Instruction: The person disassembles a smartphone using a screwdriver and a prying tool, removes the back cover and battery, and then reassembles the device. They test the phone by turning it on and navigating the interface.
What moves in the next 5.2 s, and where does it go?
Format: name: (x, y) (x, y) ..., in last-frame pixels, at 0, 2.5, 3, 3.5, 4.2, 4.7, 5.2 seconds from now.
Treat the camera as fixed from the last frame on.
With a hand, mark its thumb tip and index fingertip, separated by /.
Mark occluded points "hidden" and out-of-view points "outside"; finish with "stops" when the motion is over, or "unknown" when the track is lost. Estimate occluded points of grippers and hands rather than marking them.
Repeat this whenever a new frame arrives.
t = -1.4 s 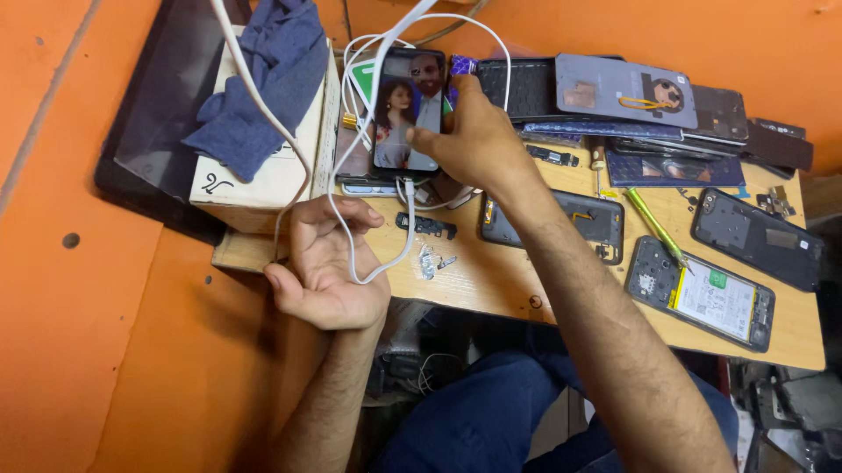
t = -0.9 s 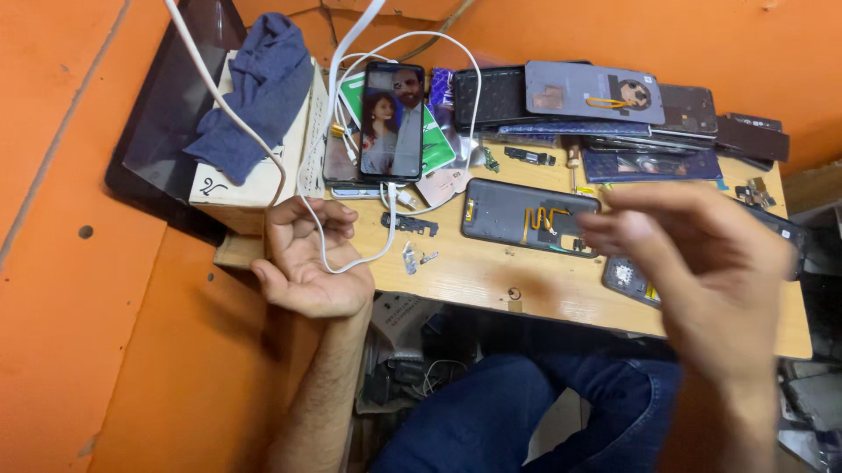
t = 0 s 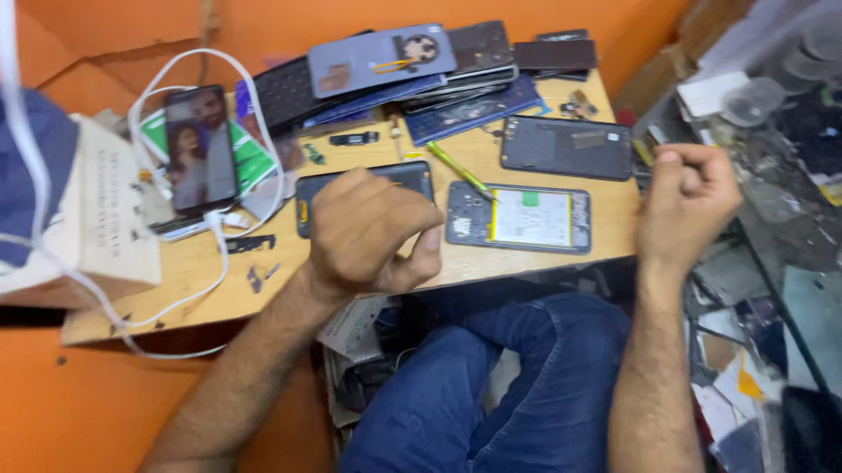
opened smartphone with exposed battery: (520, 217) (520, 217) (520, 217) (520, 217) (542, 213) (541, 214) (535, 212)
green screwdriver: (459, 169) hidden hidden hidden (647, 212) (636, 221) (628, 234)
left hand: (422, 222)/(422, 219) (542, 245)/(566, 219) (563, 252)/(588, 210) (555, 249)/(574, 207) (544, 252)/(552, 211) stops

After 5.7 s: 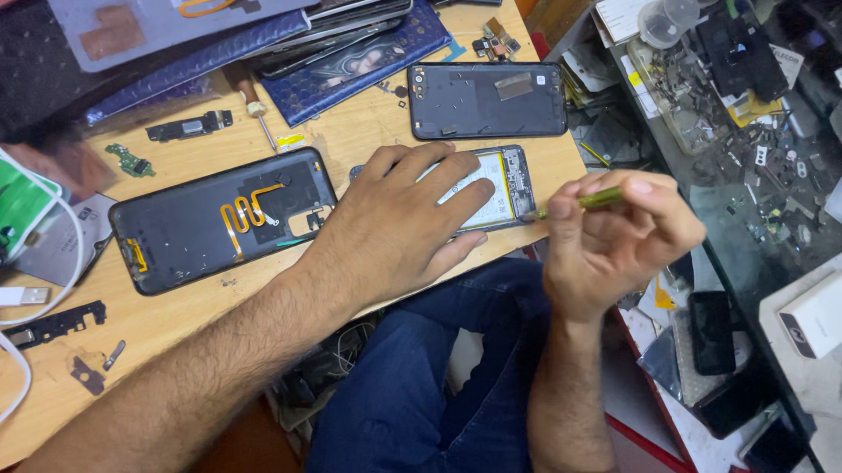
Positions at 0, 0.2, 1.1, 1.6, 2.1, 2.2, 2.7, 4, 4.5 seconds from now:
opened smartphone with exposed battery: (467, 194) (461, 193) (469, 191) (477, 189) (382, 181) (386, 182) (394, 179) (427, 183) (480, 209)
green screwdriver: (588, 201) (571, 198) (577, 193) (608, 177) (683, 168) (682, 171) (677, 172) (668, 174) (663, 173)
left hand: (478, 245)/(479, 191) (479, 245)/(480, 191) (478, 245)/(480, 196) (489, 240)/(482, 212) (506, 201)/(500, 191) (503, 203)/(496, 195) (496, 204)/(489, 192) (488, 221)/(482, 192) (448, 92)/(450, 64)
right hand: (556, 204)/(625, 178) (570, 200)/(625, 179) (554, 201)/(628, 162) (573, 174)/(678, 160) (662, 162)/(748, 161) (663, 162)/(744, 162) (655, 163)/(734, 161) (638, 167)/(720, 164) (639, 167)/(718, 163)

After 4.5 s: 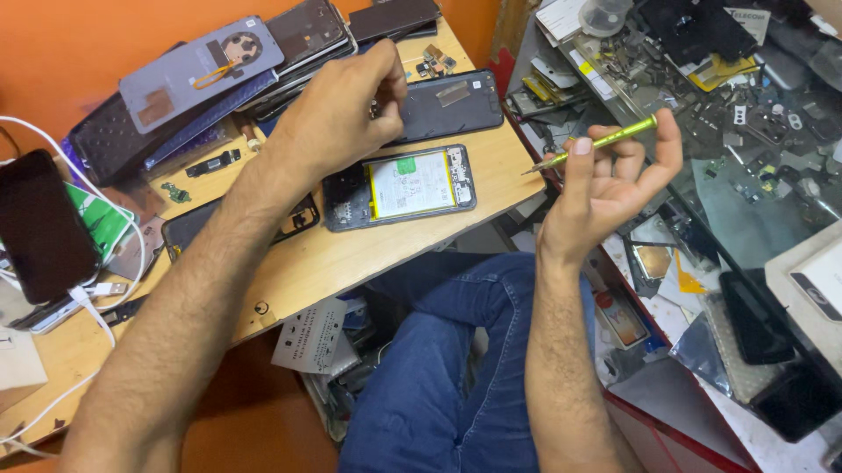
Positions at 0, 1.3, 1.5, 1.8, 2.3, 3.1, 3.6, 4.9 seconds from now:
green screwdriver: (596, 143) outside outside outside outside stops
left hand: (398, 109)/(392, 87) (427, 114)/(406, 121) (437, 115)/(421, 117) (422, 104)/(406, 107) (428, 110)/(410, 114) (435, 114)/(414, 118) (432, 112)/(415, 114) (350, 35)/(342, 25)
right hand: (583, 143)/(663, 127) outside outside outside outside unknown

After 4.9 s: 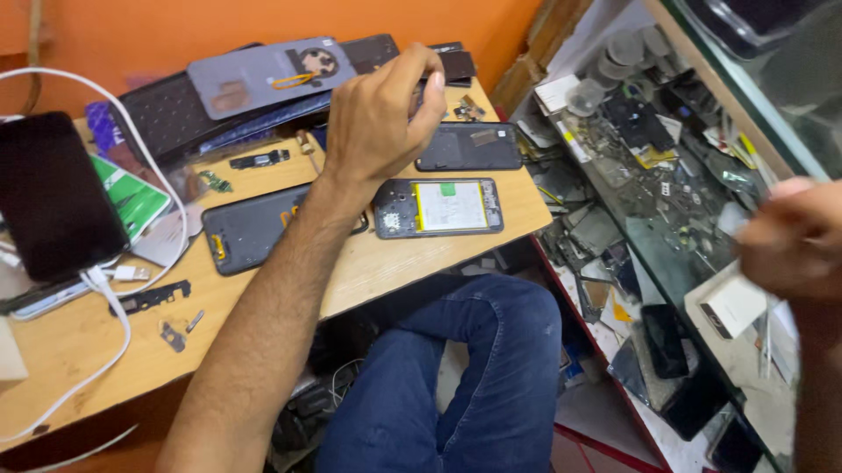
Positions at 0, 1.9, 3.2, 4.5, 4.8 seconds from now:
opened smartphone with exposed battery: (438, 206) (438, 206) (443, 215) (470, 142) (478, 135)
left hand: (438, 80)/(433, 71) (456, 116)/(438, 118) (441, 91)/(424, 101) (392, 61)/(419, 86) (425, 88)/(424, 82)
right hand: (702, 220)/(724, 205) (697, 53)/outside (476, 253)/(485, 178) (508, 154)/(515, 132) (523, 137)/(526, 115)

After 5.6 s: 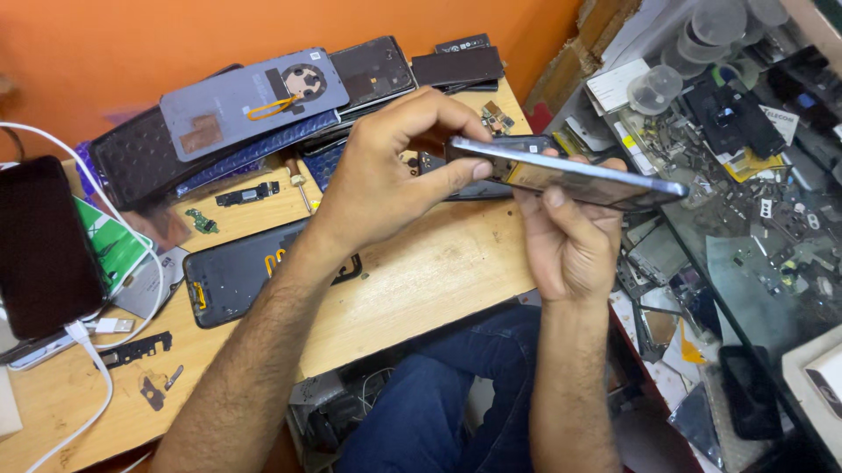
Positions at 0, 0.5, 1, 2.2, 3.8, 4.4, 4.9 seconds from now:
opened smartphone with exposed battery: (566, 175) (581, 192) (557, 201) (515, 258) hidden (504, 203) (473, 257)
left hand: (485, 171)/(482, 136) (496, 189)/(493, 155) (479, 169)/(500, 156) (460, 122)/(505, 178) unknown
right hand: (551, 193)/(585, 161) (578, 209)/(602, 178) (580, 243)/(612, 150) (438, 271)/(629, 258) (790, 442)/(803, 436) unknown

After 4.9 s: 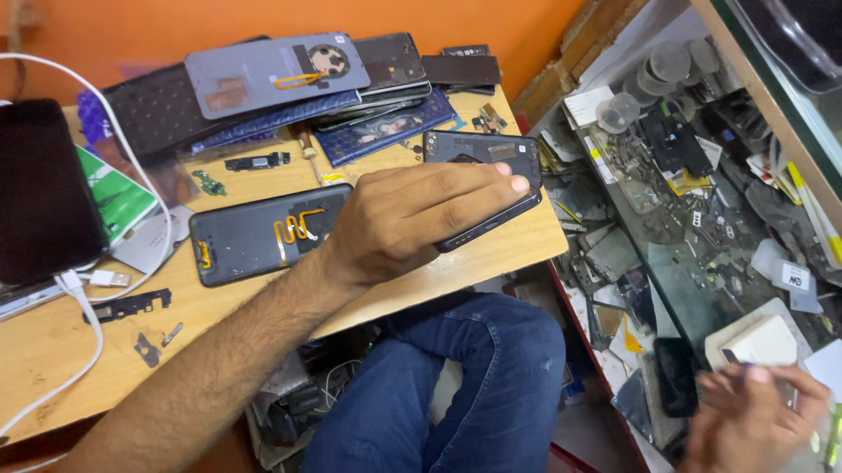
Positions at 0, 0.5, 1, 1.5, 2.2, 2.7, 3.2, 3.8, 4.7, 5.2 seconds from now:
opened smartphone with exposed battery: (484, 221) (487, 233) (493, 234) (494, 233) (493, 231) (497, 235) (495, 232) (490, 230) (481, 198) (485, 189)
blue-handled prying tool: (739, 369) (614, 223) (595, 208) (572, 207) (552, 210) (558, 210) (644, 218) hidden hidden (539, 171)
left hand: (488, 208)/(515, 183) (503, 245)/(523, 203) (502, 245)/(526, 203) (502, 241)/(526, 200) (492, 236)/(525, 197) (497, 236)/(527, 198) (490, 216)/(529, 187) (477, 197)/(510, 176) (461, 184)/(489, 161) (457, 178)/(491, 154)
right hand: (760, 364)/(773, 367) (606, 236)/(601, 191) (593, 215)/(610, 194) (581, 210)/(606, 202) (557, 219)/(584, 216) (564, 212)/(589, 209) (631, 213)/(621, 217) (542, 200)/(545, 197) (545, 176)/(526, 167) (562, 170)/(566, 158)

